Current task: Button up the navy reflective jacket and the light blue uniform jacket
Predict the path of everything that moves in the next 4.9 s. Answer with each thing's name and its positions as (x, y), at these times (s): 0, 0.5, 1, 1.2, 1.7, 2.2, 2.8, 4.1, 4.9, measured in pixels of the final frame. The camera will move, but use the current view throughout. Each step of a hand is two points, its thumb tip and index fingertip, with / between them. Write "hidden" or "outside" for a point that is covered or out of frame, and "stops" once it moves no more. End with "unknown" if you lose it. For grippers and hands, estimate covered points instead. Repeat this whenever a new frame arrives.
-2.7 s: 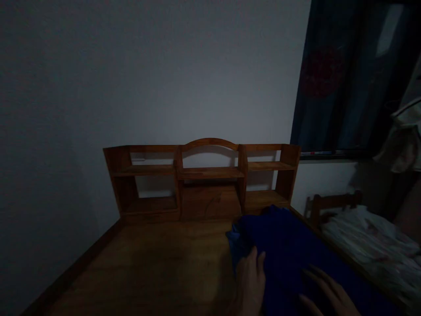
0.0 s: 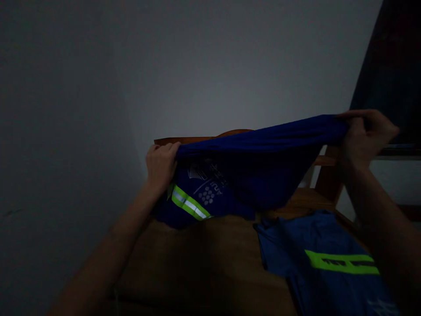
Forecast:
navy reflective jacket: (243, 171) (224, 248) (220, 253) (220, 254) (218, 263) (212, 253) (225, 257) (219, 240) (222, 242)
left hand: (182, 160)/(183, 150) (175, 287)/(184, 263) (190, 235)/(183, 228) (188, 228)/(185, 228) unknown
right hand: (366, 122)/(347, 119) (333, 273)/(326, 272) (295, 272)/(291, 263) (244, 260)/(241, 257) (184, 226)/(189, 228) (226, 178)/(227, 174) (276, 218)/(281, 213) (268, 231)/(268, 228) (265, 226)/(265, 230)

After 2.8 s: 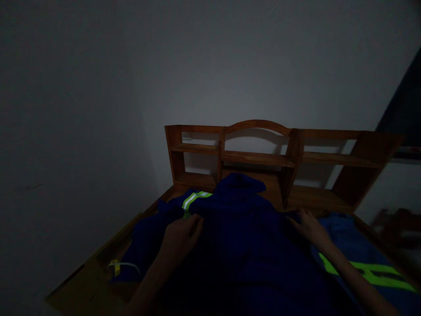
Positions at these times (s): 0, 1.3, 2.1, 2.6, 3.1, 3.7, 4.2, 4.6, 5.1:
navy reflective jacket: (234, 250) (227, 233) (230, 234) stops
left hand: (203, 223)/(202, 222) (268, 224)/(268, 225) (268, 224)/(273, 221) (266, 224)/(270, 222) (268, 225)/(271, 224) (267, 226)/(271, 225) (269, 227)/(275, 222) (268, 225)/(275, 223) (267, 219)/(265, 211)
right hand: (289, 217)/(294, 212) (280, 230)/(279, 226) (276, 224)/(276, 228) (274, 226)/(275, 222) (277, 224)/(275, 222) (278, 223)/(275, 223) (278, 224)/(274, 223) (278, 224)/(275, 223) (298, 216)/(297, 218)

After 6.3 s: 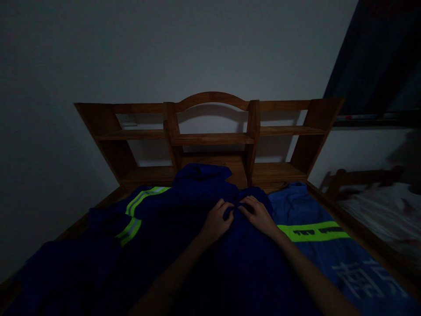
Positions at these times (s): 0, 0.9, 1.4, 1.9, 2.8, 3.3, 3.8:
left hand: (232, 212)/(236, 208) (231, 212)/(234, 211) (232, 213)/(236, 206) (232, 213)/(236, 207) (231, 211)/(234, 208) (231, 208)/(235, 210) (221, 207)/(226, 201)
right hand: (241, 207)/(238, 205) (240, 208)/(238, 207) (239, 208)/(237, 207) (239, 208)/(237, 207) (238, 208)/(237, 208) (238, 209)/(239, 208) (254, 196)/(251, 194)

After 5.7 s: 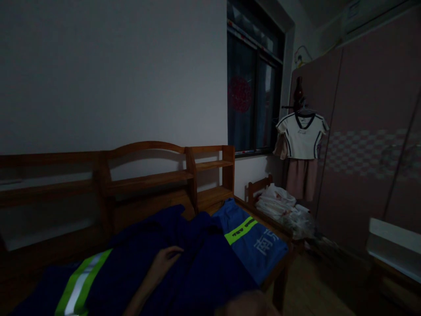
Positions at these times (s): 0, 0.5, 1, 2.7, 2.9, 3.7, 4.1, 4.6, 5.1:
navy reflective jacket: (178, 268) (159, 236) (150, 247) (152, 289) (154, 286) (145, 309) (147, 310) (149, 314) (149, 314)

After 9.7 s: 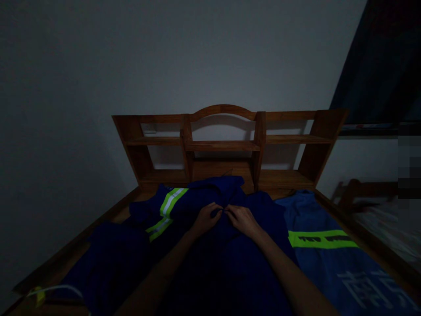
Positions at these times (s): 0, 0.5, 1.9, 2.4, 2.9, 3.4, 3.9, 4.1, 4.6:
navy reflective jacket: (207, 248) (210, 244) (215, 241) (215, 244) stops
right hand: (228, 213)/(224, 213) (226, 210)/(226, 216) (232, 208)/(225, 202) (232, 205)/(228, 205) (229, 208)/(225, 209) (228, 209)/(223, 207) (231, 206)/(228, 205) stops

